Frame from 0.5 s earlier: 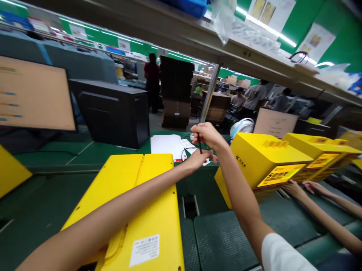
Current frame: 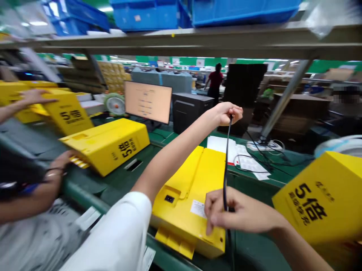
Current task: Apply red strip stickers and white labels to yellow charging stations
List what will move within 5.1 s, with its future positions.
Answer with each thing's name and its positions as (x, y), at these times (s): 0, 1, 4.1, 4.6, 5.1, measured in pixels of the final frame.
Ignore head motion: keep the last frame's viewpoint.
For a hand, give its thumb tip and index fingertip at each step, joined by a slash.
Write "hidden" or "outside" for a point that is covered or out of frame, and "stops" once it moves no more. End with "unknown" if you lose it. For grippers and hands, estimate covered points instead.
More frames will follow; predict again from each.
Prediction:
yellow charging station: (189, 196) (198, 200) (193, 186) (195, 187) (197, 188)
black power cable: (227, 158) (207, 166) (256, 157) stops
left hand: (242, 109)/(240, 108) (177, 173)/(177, 160) unknown
right hand: (210, 226)/(209, 236) (169, 201)/(172, 202) (223, 174)/(223, 171) (227, 166)/(228, 163) (225, 164)/(226, 158)

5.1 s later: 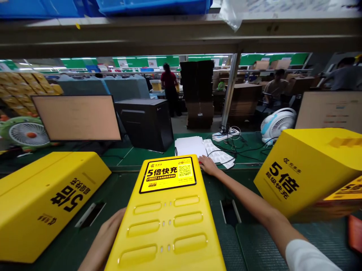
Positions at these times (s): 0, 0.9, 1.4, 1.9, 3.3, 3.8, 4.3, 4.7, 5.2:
white sticker backing sheet: (189, 147) (198, 145) (214, 149) (227, 166) hidden hidden hidden hidden hidden
red strip sticker: hidden hidden (218, 151) (230, 178) hidden hidden hidden (180, 231) (194, 196)
left hand: (134, 208)/(138, 205) (130, 221)/(133, 203) unknown
right hand: (198, 166)/(197, 161) (210, 145)/(211, 144) (258, 133)/(251, 128) (248, 166)/(247, 148) unknown

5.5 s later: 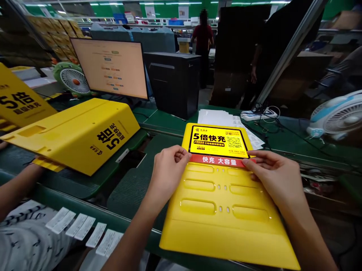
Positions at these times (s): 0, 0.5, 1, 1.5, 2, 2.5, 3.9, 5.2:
yellow charging station: (223, 196) (223, 196) (223, 196) (223, 196) (223, 196) (223, 196) (223, 196) (230, 188)
red strip sticker: (218, 161) (225, 163) (234, 166) (234, 166) (234, 166) (235, 165) (234, 165) (224, 162)
left hand: (190, 154)/(189, 160) (192, 157)/(192, 162) (200, 157)/(201, 162) (200, 158)/(202, 163) (201, 158)/(202, 162) (200, 159)/(201, 162) stops
right hand: (241, 158)/(246, 153) (244, 162)/(250, 154) (254, 164)/(259, 156) (254, 165)/(260, 157) (254, 165)/(260, 158) (255, 165)/(260, 158) (254, 166)/(262, 152) unknown

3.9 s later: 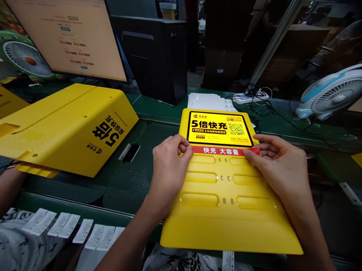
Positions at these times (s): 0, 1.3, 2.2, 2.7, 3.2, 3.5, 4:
yellow charging station: (224, 181) (221, 175) (188, 137) (174, 121) (238, 136) outside hidden
black power cable: hidden hidden hidden (254, 126) (343, 96) (254, 142) (254, 142)
red strip sticker: (224, 151) (214, 148) (198, 155) (188, 159) (228, 168) (315, 182) hidden
white sheet with red strip sticker: (205, 102) (205, 102) (205, 102) (205, 102) (205, 102) (205, 102) (201, 112)
green conveyor pallet: (133, 181) (133, 181) (133, 181) (179, 189) (247, 200) (342, 230) hidden

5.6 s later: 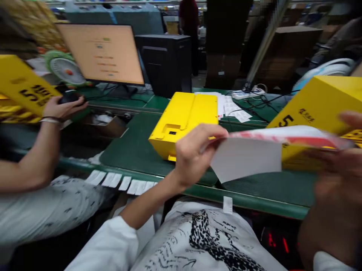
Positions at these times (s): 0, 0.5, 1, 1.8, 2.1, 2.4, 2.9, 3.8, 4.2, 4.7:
yellow charging station: (184, 120) (184, 120) (184, 120) (184, 120) (184, 120) (184, 120) (202, 140) (224, 140) (226, 132) (227, 130)
white sheet with red strip sticker: (260, 151) (38, 46) (105, 77) (197, 117) (186, 99) (52, 56) (127, 90) (181, 115) (192, 103) (190, 106)
small white label: (156, 187) (148, 197) (100, 191) (164, 135) (184, 109) (240, 86) (227, 95) (255, 101) (257, 119) (247, 127)
left hand: (218, 136)/(221, 130) outside (60, 114)/(63, 93) (174, 138)/(175, 139) (147, 113)/(146, 97) (112, 98)/(61, 74) unknown

